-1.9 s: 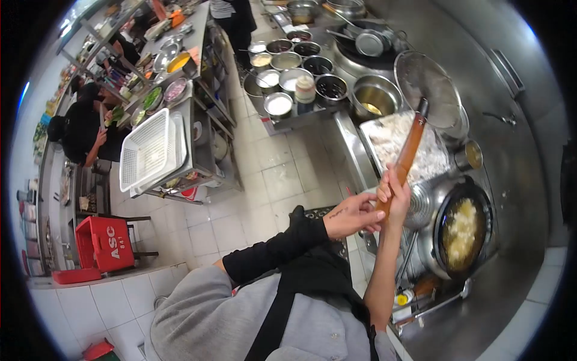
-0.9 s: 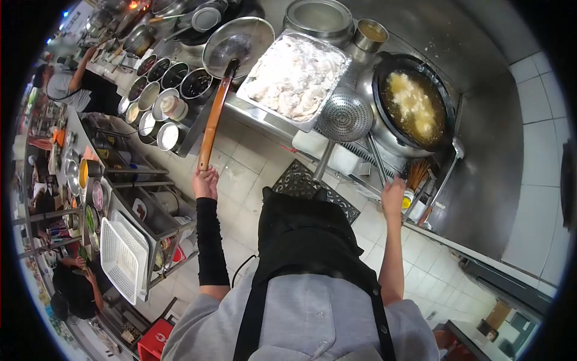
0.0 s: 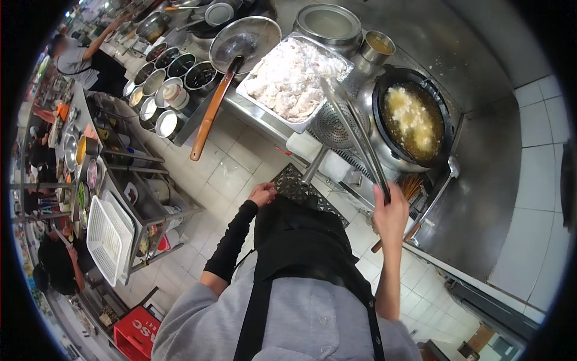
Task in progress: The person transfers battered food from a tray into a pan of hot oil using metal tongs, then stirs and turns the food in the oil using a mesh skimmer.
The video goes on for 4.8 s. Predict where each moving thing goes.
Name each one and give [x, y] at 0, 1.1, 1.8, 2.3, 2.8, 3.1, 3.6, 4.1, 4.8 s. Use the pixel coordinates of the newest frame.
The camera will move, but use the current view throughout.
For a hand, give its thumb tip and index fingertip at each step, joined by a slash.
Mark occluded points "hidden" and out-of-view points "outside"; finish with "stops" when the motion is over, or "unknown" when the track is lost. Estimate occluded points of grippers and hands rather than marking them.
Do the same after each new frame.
metal tongs: [359, 137] [337, 94] [417, 113] [445, 109] [430, 107] [369, 103] [298, 108] [297, 86] [450, 161]
battered food piece: hidden [297, 68] [378, 70] [426, 95] hidden hidden hidden hidden hidden
battered food piece: hidden hidden hidden hidden hidden hidden hidden [258, 65] [438, 128]
left hand: [274, 193]/[275, 185] [262, 199]/[264, 193] [274, 133]/[267, 116] [274, 133]/[269, 115] [270, 119]/[270, 103] [270, 121]/[269, 105] [274, 128]/[273, 112] [277, 129]/[278, 112] [266, 159]/[266, 143]
right hand: [379, 189]/[387, 186] [368, 129]/[380, 133] [433, 160]/[439, 163] [454, 132]/[460, 135] [441, 144]/[447, 150] [397, 147]/[406, 150] [341, 144]/[355, 140] [338, 121]/[349, 119] [452, 189]/[458, 195]

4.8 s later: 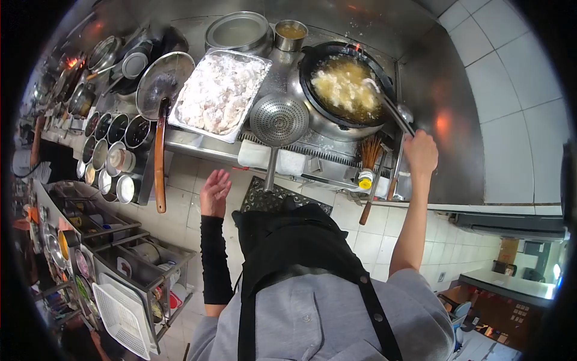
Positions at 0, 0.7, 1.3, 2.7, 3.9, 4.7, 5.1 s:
metal tongs: [393, 110] [411, 110] [380, 111] [375, 88] [247, 84] [384, 133] [365, 115]
left hand: [221, 184]/[217, 169] [305, 181]/[305, 183] [283, 199]/[280, 191] [270, 208]/[268, 199] [259, 210]/[257, 199] [266, 204]/[265, 194] [274, 207]/[273, 197]
right hand: [407, 135]/[416, 138] [421, 147]/[426, 155] [398, 152]/[403, 155] [395, 112]/[402, 114] [284, 109]/[297, 103] [398, 158]/[405, 160] [387, 155]/[397, 153]

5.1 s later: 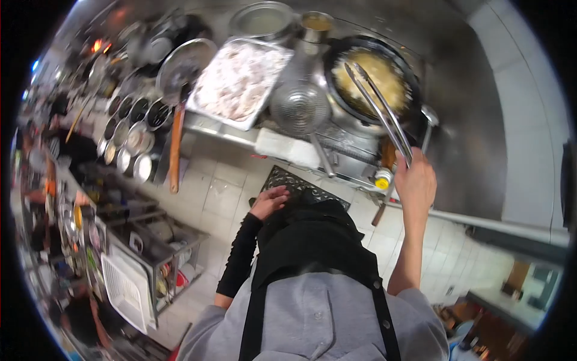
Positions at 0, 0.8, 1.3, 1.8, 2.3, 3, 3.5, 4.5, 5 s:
metal tongs: [381, 110] [223, 101] [266, 90] [418, 122] [397, 102] [245, 101] [262, 96] [263, 80] [328, 72]
battered food piece: hidden hidden [220, 66] [403, 100] hidden hidden hidden hidden hidden
battered food piece: hidden hidden hidden hidden hidden hidden hidden [225, 66] [273, 29]
left hand: [284, 197]/[285, 187] [266, 200]/[266, 189] [257, 194]/[258, 184] [273, 196]/[274, 187] [275, 198]/[276, 189] [262, 191]/[264, 181] [258, 189]/[259, 179] [266, 190]/[267, 181] [268, 192]/[269, 184]
right hand: [402, 155]/[413, 154] [262, 122]/[272, 116] [308, 124]/[320, 122] [426, 145]/[431, 148] [410, 147]/[419, 153] [287, 130]/[300, 122] [300, 127]/[313, 118] [299, 107]/[313, 106] [364, 113]/[373, 113]

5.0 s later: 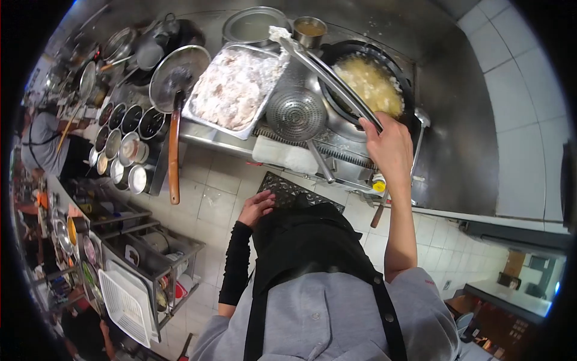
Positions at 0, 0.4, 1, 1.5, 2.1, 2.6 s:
mesh skimmer with wooden handle: [179, 100] [179, 100] [179, 100] [179, 100] [179, 100] [137, 83]
metal tongs: [334, 81] [413, 95] [380, 140] [345, 153] [336, 157] [336, 157]
battered food piece: [279, 37] [394, 76] hidden hidden hidden hidden
left hand: [269, 201]/[269, 191] [267, 205]/[267, 196] [279, 207]/[279, 200] [285, 206]/[284, 197] [177, 185]/[166, 176] [138, 162]/[140, 159]
right hand: [370, 121]/[378, 121] [425, 114]/[428, 115] [392, 182]/[400, 180] [354, 180]/[360, 180] [300, 214]/[302, 215] [236, 226]/[239, 223]

